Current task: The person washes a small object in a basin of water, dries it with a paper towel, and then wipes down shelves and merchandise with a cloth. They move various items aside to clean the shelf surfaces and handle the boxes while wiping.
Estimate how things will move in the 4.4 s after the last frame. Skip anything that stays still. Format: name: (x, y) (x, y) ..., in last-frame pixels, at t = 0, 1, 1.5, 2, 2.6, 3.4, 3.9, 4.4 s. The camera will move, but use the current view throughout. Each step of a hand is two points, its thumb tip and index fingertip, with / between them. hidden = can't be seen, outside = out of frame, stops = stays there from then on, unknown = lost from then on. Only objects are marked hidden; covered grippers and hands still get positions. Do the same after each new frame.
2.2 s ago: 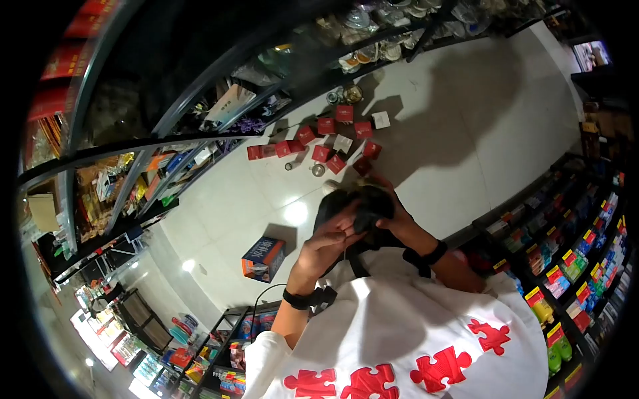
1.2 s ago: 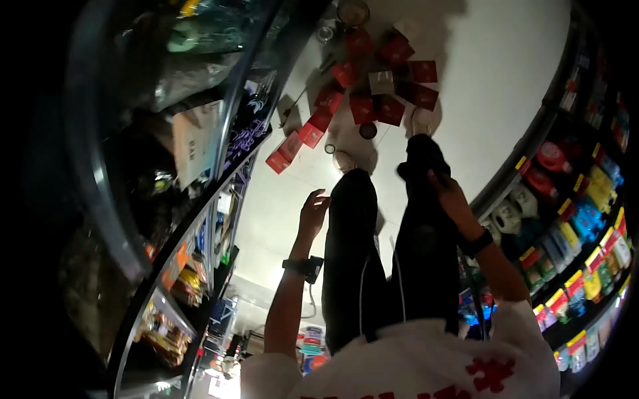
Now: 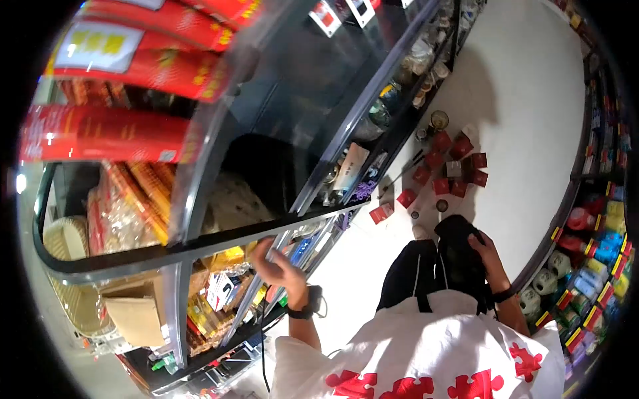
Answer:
dark olive cleaning cloth: (457, 237) (469, 199) (388, 90) (342, 59) (336, 53) (328, 64) (299, 119) hidden
left hand: (274, 246)/(271, 239) (224, 218)/(205, 229) (223, 239)/(222, 232) (238, 219)/(217, 250) (234, 223)/(215, 248) (226, 229)/(205, 242) stops
right hand: (467, 239)/(466, 230) (474, 162)/(458, 169) (369, 67)/(368, 59) (327, 47)/(329, 43) (303, 51)/(303, 46) (306, 64)/(296, 61) (276, 136)/(269, 128) (260, 159)/(252, 149)

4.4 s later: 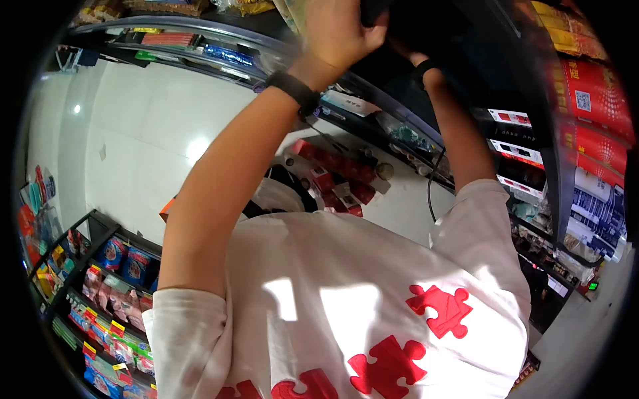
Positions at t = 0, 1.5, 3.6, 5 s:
dark olive cleaning cloth: hidden hidden (427, 86) (448, 117)
right hand: (391, 21)/(400, 10) (361, 9)/outside (438, 91)/(440, 76) (436, 101)/(436, 90)

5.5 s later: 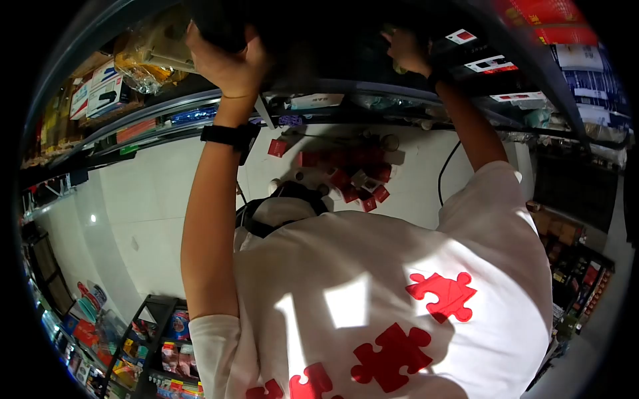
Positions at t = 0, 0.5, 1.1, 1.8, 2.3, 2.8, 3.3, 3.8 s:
dark olive cleaning cloth: (398, 56) (423, 39) (431, 37) (430, 37) (432, 37) (430, 51) (428, 44) (436, 75)
left hand: (251, 22)/(204, 18) (240, 30)/(203, 18) (238, 29)/(190, 24) (240, 27)/(201, 21) (236, 33)/(180, 36) (238, 31)/(184, 30) (238, 33)/(182, 37) (247, 34)/(180, 32)
right hand: (386, 48)/(381, 31) (405, 19)/(404, 6) (416, 19)/(422, 15) (416, 19)/(421, 15) (423, 19)/(430, 21) (423, 32)/(428, 24) (421, 23)/(421, 23) (433, 65)/(435, 49)

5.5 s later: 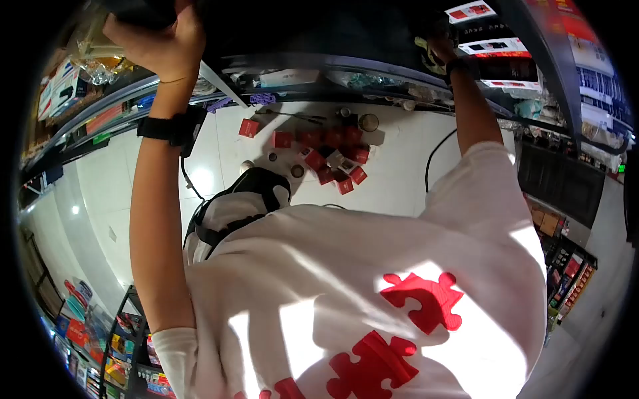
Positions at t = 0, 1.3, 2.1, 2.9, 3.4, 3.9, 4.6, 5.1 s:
dark olive cleaning cloth: (431, 53) (434, 48) (464, 65) (380, 33) (286, 27) (429, 46) (350, 15) (414, 33)
left hand: (176, 0)/(115, 14) outside/(128, 4) outside/(121, 4) outside/(128, 3) outside outside outside outside/(130, 1)
right hand: (421, 35)/(428, 21) (424, 33)/(429, 24) (470, 76)/(468, 66) (345, 49)/(356, 45) (274, 41)/(277, 36) (419, 24)/(422, 12) (313, 31)/(327, 14) (407, 14)/(412, 4)

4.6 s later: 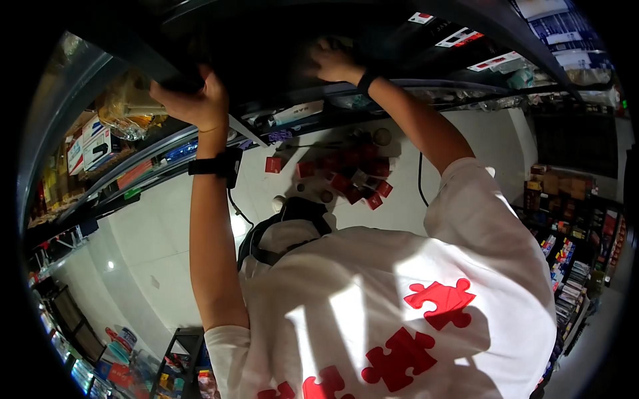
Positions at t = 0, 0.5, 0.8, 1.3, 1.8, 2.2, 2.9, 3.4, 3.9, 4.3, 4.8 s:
dark olive cleaning cloth: (333, 47) (394, 44) (426, 50) (360, 50) (261, 78) (355, 61) (361, 69) (346, 54) (331, 39) (319, 38) (295, 71)
right hand: (308, 68)/(315, 51) (382, 29)/(384, 18) (417, 47)/(425, 32) (355, 66)/(358, 56) (245, 77)/(251, 65) (370, 67)/(356, 30) (343, 69)/(346, 55) (245, 44)/(228, 49) (341, 15)/(329, 13) (296, 43)/(312, 24) (282, 74)/(284, 63)

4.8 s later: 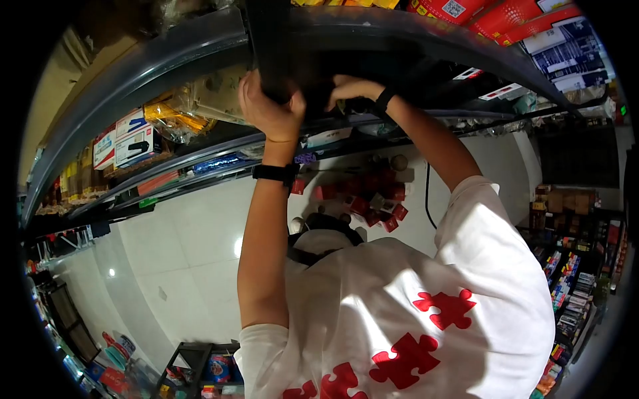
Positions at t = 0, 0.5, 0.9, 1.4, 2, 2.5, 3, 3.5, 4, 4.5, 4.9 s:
dark olive cleaning cloth: (339, 98) (332, 100) (326, 102) (318, 104) (313, 150) (319, 140) (305, 145) (302, 145) (395, 130) (304, 144) (351, 135)
left hand: (292, 81)/(259, 67) (291, 80)/(258, 65) (293, 80)/(258, 65) (295, 81)/(258, 67) (291, 79)/(255, 69) (287, 80)/(252, 72) (288, 79)/(254, 70) (290, 78)/(252, 70) (292, 79)/(252, 72) stops
right hand: (329, 99)/(328, 89) (365, 35)/(360, 34) (304, 60)/(304, 56) (317, 111)/(298, 105) (317, 162)/(305, 134) (320, 148)/(312, 127) (308, 149)/(300, 135) (306, 150)/(294, 133) (392, 137)/(391, 119) (301, 149)/(294, 133) (360, 143)/(358, 119)

